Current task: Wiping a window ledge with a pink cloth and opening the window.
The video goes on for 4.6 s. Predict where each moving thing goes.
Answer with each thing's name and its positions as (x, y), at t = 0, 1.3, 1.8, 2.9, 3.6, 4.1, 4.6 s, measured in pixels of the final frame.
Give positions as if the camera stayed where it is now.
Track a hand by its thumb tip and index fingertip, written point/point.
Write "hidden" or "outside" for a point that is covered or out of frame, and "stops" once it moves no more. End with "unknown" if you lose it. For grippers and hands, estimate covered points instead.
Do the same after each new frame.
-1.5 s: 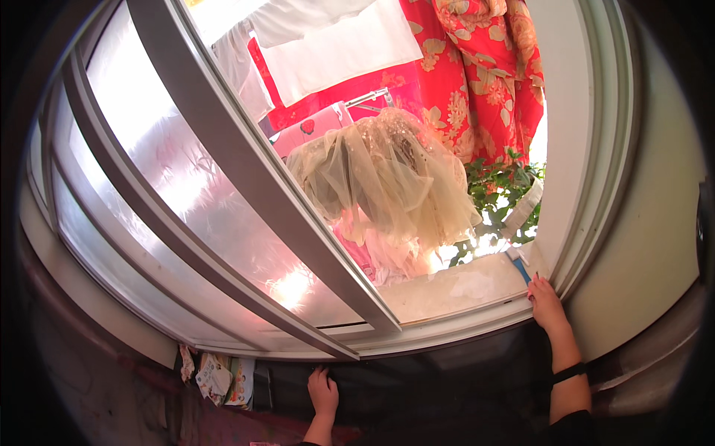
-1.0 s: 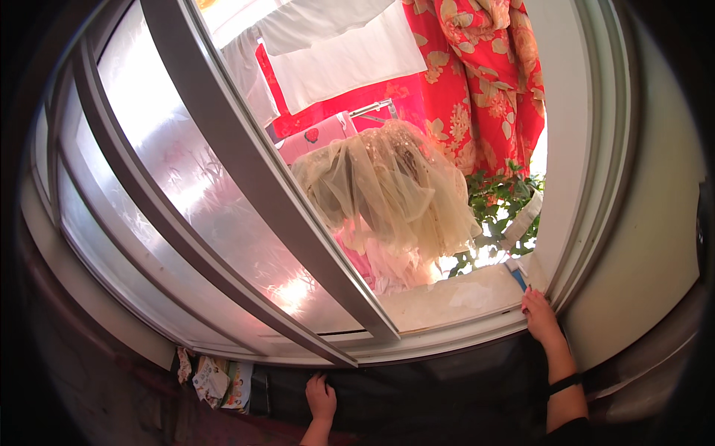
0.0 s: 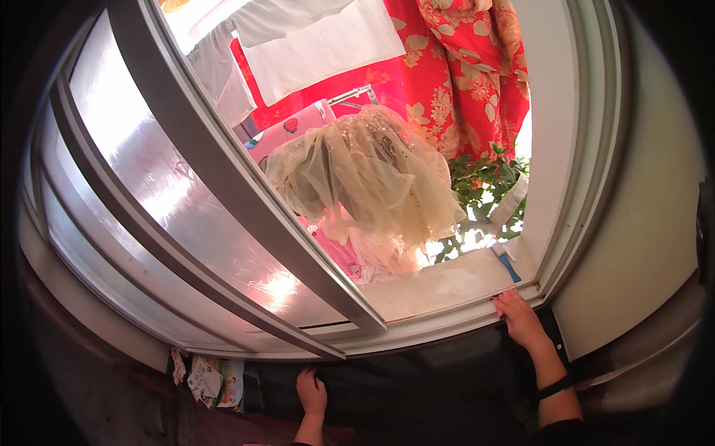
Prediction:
pink and white cloth: (500, 303) (471, 315) (525, 290) (482, 342) (534, 317) (537, 316) (468, 346)
right hand: (510, 311)/(500, 300) (487, 330)/(473, 320) (530, 306)/(521, 293) (487, 362)/(478, 347) (536, 326)/(531, 314) (537, 322)/(534, 309) (474, 361)/(468, 352)

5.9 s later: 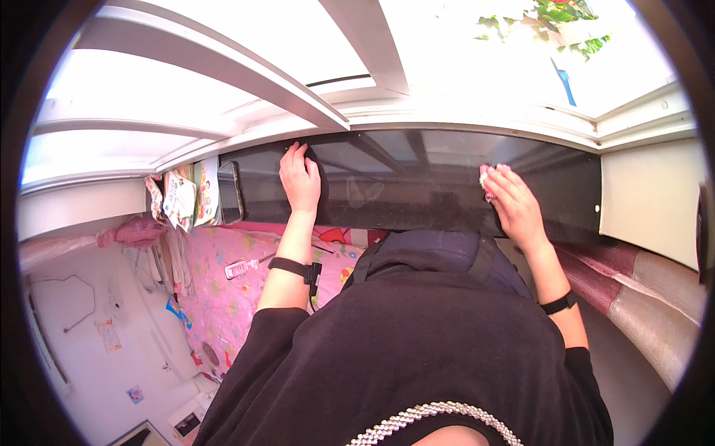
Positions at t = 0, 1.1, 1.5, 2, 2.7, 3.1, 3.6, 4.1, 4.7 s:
pink and white cloth: (488, 178) (508, 166) (511, 160) (518, 152) (536, 178) (545, 151) (555, 171) (567, 167) (591, 158)
right hand: (494, 196)/(488, 177) (509, 182)/(510, 163) (513, 180)/(511, 160) (519, 168)/(517, 150) (538, 188)/(538, 171) (545, 165)/(546, 149) (562, 172)/(567, 157) (561, 184)/(566, 168) (588, 165)/(593, 154)

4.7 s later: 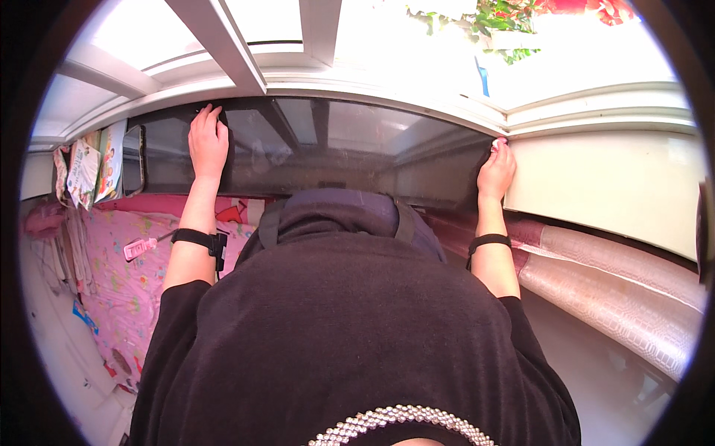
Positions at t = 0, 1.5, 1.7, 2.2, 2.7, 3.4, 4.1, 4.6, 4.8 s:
pink and white cloth: (498, 146) (489, 172) (489, 172) (499, 146) (494, 142) (347, 125) (350, 133) (308, 117) (275, 113)
right hand: (494, 152)/(500, 142) (484, 183)/(491, 172) (485, 181)/(492, 169) (495, 150)/(501, 141) (487, 147)/(491, 139) (347, 139)/(344, 117) (489, 185)/(496, 172) stops

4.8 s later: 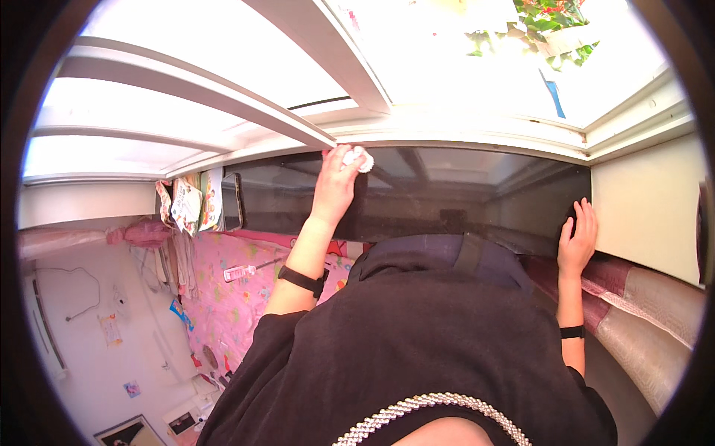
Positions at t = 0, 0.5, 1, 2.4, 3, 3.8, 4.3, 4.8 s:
pink and white cloth: (351, 159) (372, 211) (353, 165) (344, 165) (288, 178) (334, 219) (325, 187) (457, 199)
left hand: (356, 171)/(364, 157) (366, 222)/(375, 211) (380, 173)/(376, 155) (369, 169)/(366, 154) (298, 170)/(290, 163) (329, 229)/(334, 211) (350, 196)/(349, 176) (461, 235)/(478, 232)

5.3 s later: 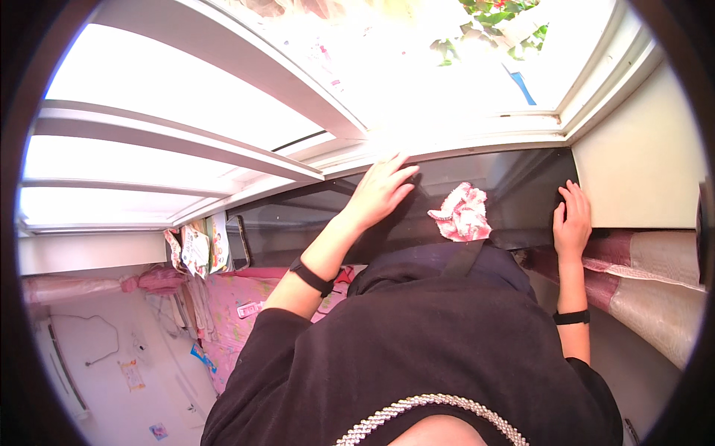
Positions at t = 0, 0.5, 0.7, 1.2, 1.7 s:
pink and white cloth: (461, 213) (461, 213) (455, 223) (565, 205) (532, 171)
left hand: (404, 195)/(411, 173) (349, 203)/(347, 182) stops
right hand: (564, 205)/(565, 190) (454, 223)/(448, 196) (458, 236)/(447, 215) (561, 197)/(565, 180) (525, 185)/(522, 168)

